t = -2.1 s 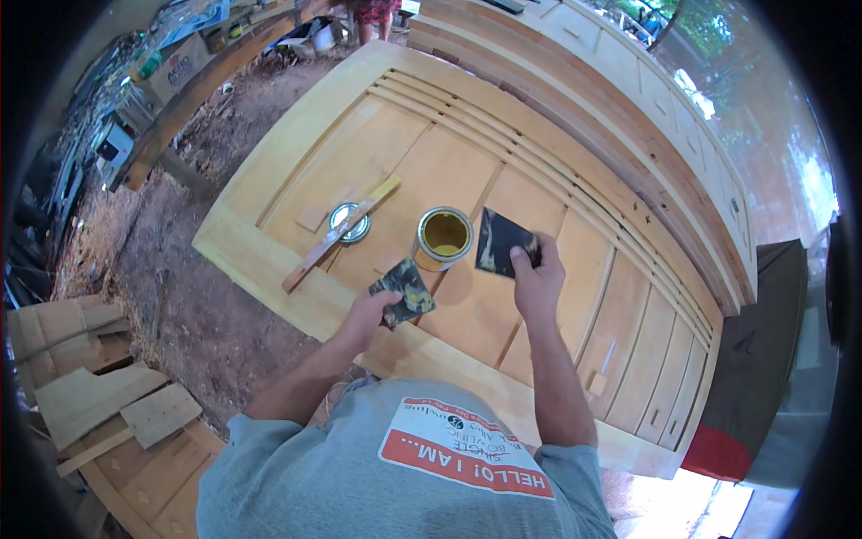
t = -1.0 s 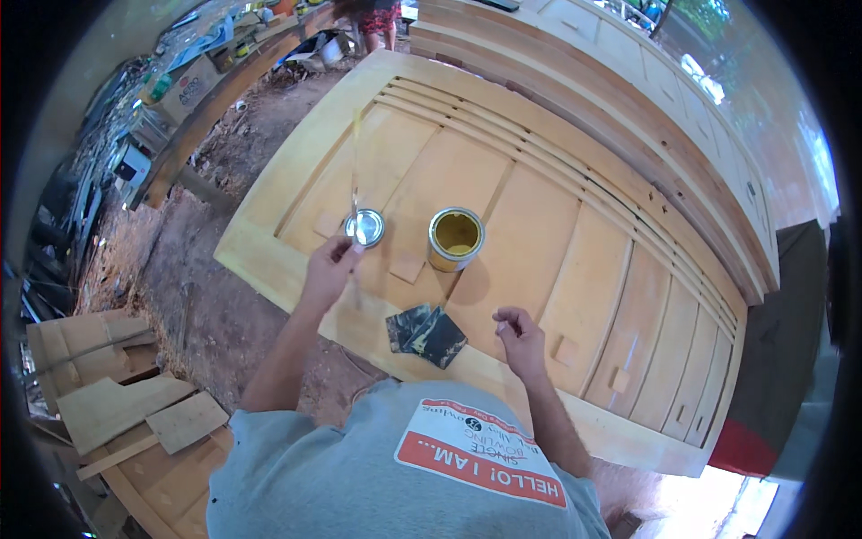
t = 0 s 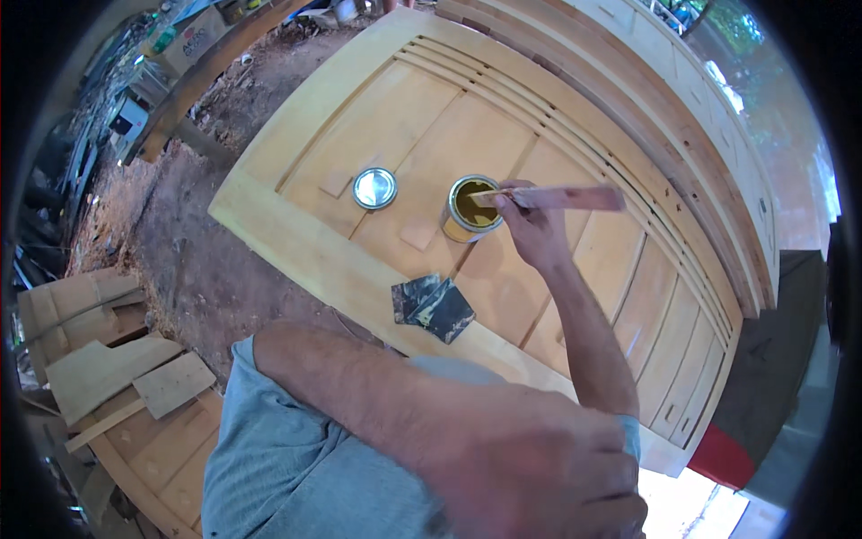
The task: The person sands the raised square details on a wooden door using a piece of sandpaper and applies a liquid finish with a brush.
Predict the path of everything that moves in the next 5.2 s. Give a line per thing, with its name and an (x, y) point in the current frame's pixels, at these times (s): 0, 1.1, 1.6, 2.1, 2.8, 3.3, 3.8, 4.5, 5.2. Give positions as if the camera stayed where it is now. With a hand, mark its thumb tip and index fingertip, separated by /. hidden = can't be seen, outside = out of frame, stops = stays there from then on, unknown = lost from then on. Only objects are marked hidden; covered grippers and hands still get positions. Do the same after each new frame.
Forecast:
larger dark metal putty scraper: (446, 313) (458, 309) (461, 311) (460, 297) (458, 274) (402, 210) (421, 191) (473, 188) (466, 191)
long wooden stirring stick with yellow tip: (539, 198) (502, 172) (505, 176) (507, 173) (542, 162) (617, 179) (640, 196) (651, 202) (599, 214)
left hand: (615, 528)/(625, 521) (455, 343)/(471, 309) (453, 313)/(460, 301) (442, 278)/(441, 269) (448, 274)/(445, 265) (391, 222)/(388, 190) (410, 201)/(408, 181) (446, 184)/(459, 171) (435, 183)/(456, 169)
right hand: (499, 199)/(501, 193) (476, 189)/(482, 193) (472, 202)/(473, 194) (476, 199)/(474, 191) (504, 189)/(503, 177) (558, 180)/(557, 165) (596, 188)/(595, 171) (628, 191)/(621, 175) (620, 218)/(601, 202)

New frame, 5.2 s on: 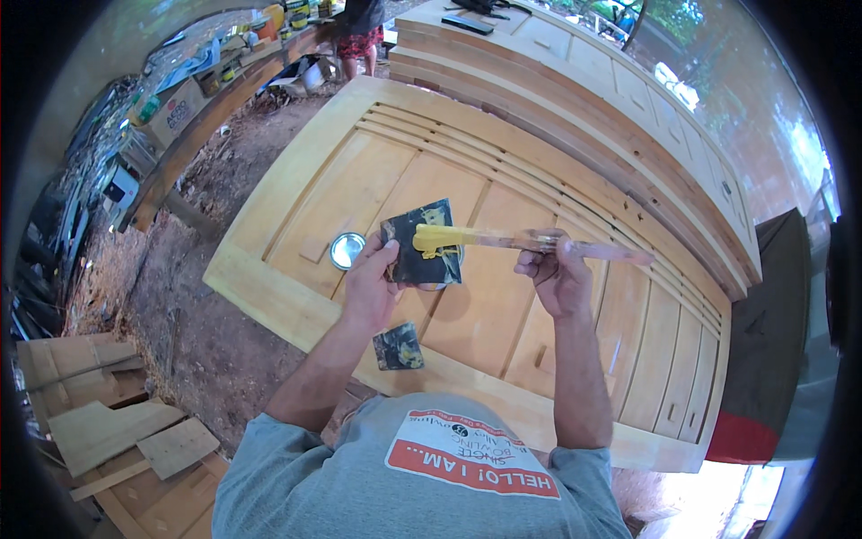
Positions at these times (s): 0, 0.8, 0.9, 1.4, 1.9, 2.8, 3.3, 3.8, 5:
larger dark metal putty scraper: (420, 244) (422, 258) (421, 260) (432, 251) (426, 252) (439, 258) (422, 248) (435, 261) (446, 255)
long wooden stirring stick with yellow tip: (536, 241) (531, 247) (534, 247) (520, 251) (538, 265) (524, 258) (562, 261) (526, 261) (533, 260)
left hand: (391, 242)/(407, 226) (392, 249)/(410, 235) (392, 250)/(410, 235) (401, 247)/(420, 233) (396, 249)/(415, 232) (407, 253)/(427, 235) (393, 247)/(413, 228) (406, 254)/(425, 236) (416, 255)/(440, 242)
right hand: (556, 240)/(538, 231) (542, 257)/(544, 235) (546, 257)/(549, 235) (548, 268)/(545, 249) (565, 280)/(563, 264) (566, 256)/(547, 263) (599, 262)/(580, 270) (566, 255)/(552, 265) (574, 290)/(562, 262)

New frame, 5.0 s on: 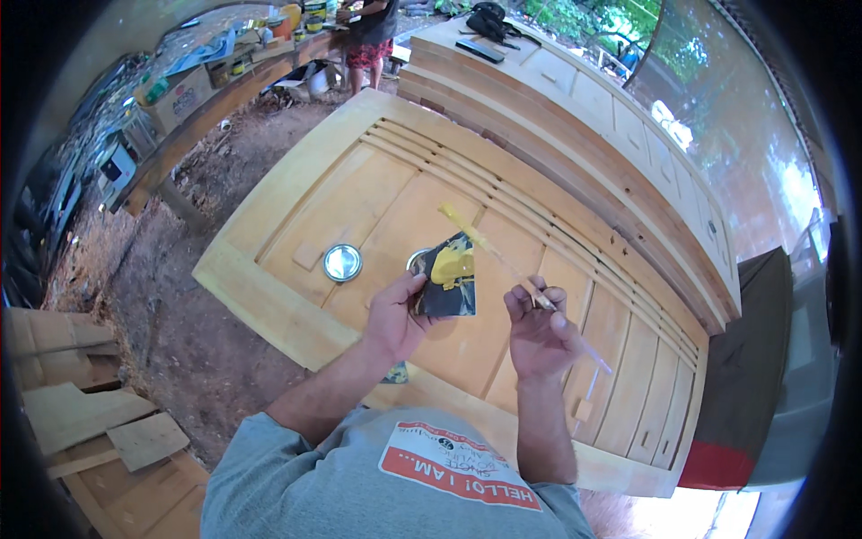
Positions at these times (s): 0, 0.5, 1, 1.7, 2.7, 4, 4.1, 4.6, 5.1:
larger dark metal putty scraper: (443, 276) (432, 254) (437, 267) (428, 246) (279, 318) (315, 313) stops
long wooden stirring stick with yellow tip: (527, 287) (527, 302) (545, 336) (536, 367) (354, 245) (441, 248) (436, 258) (437, 269) (426, 256)
tin can of yellow filler: (418, 263) (418, 263) (418, 263) (418, 263) (418, 263) (418, 263) (418, 263) (418, 263) (416, 288)
round silver can lid: (342, 263) (342, 263) (342, 263) (342, 263) (340, 265) (435, 259) (428, 266) (428, 268) hidden
left hand: (415, 274)/(439, 263) (399, 256)/(424, 244) (404, 264)/(430, 255) (395, 245)/(418, 233) (254, 333)/(259, 309) (286, 321)/(293, 301) (292, 319)/(298, 298) (294, 323)/(300, 301) (293, 325)/(299, 305)
right hand: (563, 317)/(554, 291) (541, 340)/(553, 309) (533, 361)/(559, 335) (528, 384)/(548, 364) (352, 258)/(362, 241) (432, 281)/(448, 245) (427, 290)/(444, 252) (426, 287)/(446, 256) (397, 248)/(417, 239)

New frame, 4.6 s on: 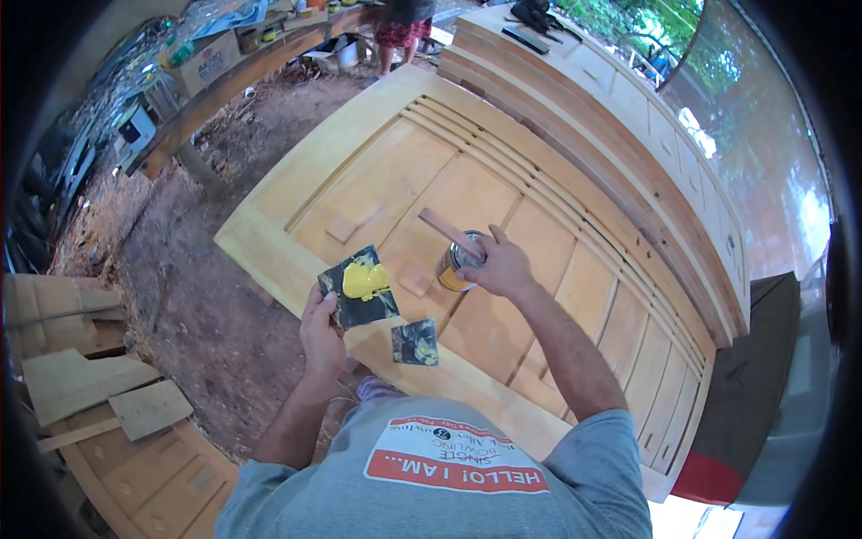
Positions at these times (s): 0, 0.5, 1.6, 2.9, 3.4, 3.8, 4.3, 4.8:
larger dark metal putty scraper: (358, 288) (357, 290) (326, 306) (414, 281) (507, 274) (526, 285) (537, 306) (523, 319)
smaller stained metal putty scraper: (415, 342) (415, 342) (415, 342) (483, 331) (536, 338) (533, 328) (538, 326) (568, 322)
long wooden stirring stick with yellow tip: (475, 252) (464, 238) (381, 161) (366, 157) stops
tin can of yellow filler: (461, 264) (455, 269) (390, 195) (375, 180) stops
round silver can lid: (469, 251) hidden (386, 177) (376, 166) stops
left hand: (330, 296)/(337, 274) (328, 298)/(335, 278) (302, 320)/(303, 297) (381, 283)/(391, 259) (485, 284)/(489, 260) (504, 301)/(506, 274) (512, 325)/(517, 298) (512, 320)/(524, 299)
right hand: (465, 269)/(486, 240) (438, 227)/(458, 220) (383, 193)/(393, 158) (488, 330)/(489, 312) (535, 354)/(539, 333) (527, 342)/(532, 331) (528, 336)/(532, 325) (564, 334)/(571, 323)

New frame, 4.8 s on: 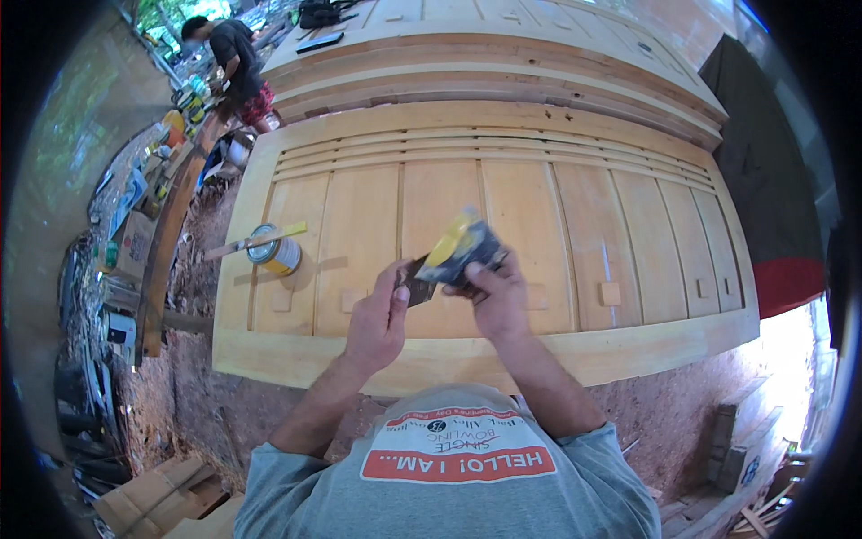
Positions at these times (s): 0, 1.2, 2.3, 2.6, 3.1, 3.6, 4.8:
larger dark metal putty scraper: (415, 280) (414, 280) (435, 314) (427, 308) (397, 273) (413, 288) (419, 289)
smaller stained metal putty scraper: (462, 252) (420, 286) (461, 258) (454, 278) (486, 280) (451, 288) (449, 273)
left hand: (403, 289)/(405, 262) (396, 285)/(401, 268) (404, 294)/(423, 288) (400, 290)/(421, 282) (369, 274)/(377, 260) (402, 311)/(394, 289) (397, 292)/(402, 281)
right hand: (473, 264)/(481, 246) (467, 302)/(453, 282) (487, 247)/(469, 230) (475, 265)/(459, 253) (509, 292)/(505, 273) (473, 301)/(476, 285) (476, 293)/(480, 270)

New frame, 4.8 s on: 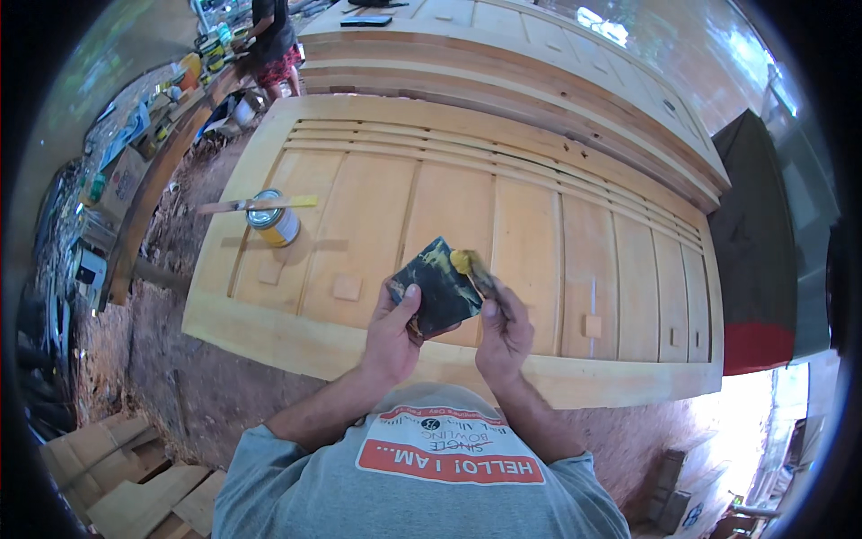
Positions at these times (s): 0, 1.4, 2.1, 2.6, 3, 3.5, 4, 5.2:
larger dark metal putty scraper: (434, 288) (436, 318) (428, 284) (412, 275) (423, 283) (414, 276) (406, 270) (391, 272)
smaller stained metal putty scraper: (481, 279) (480, 272) (477, 271) (465, 311) (472, 281) (464, 316) (471, 287) (548, 305)
left hand: (412, 287)/(416, 278) (416, 294)/(439, 291) (402, 276)/(411, 271) (388, 269)/(392, 264) (401, 276)/(405, 271) (389, 267)/(393, 265) (383, 267)/(388, 260) (376, 265)/(386, 263)
right hand: (489, 303)/(498, 282) (490, 270)/(476, 249) (485, 299)/(492, 273) (472, 330)/(472, 303) (484, 309)/(490, 279) (474, 333)/(472, 306) (492, 325)/(474, 306) (566, 311)/(562, 291)

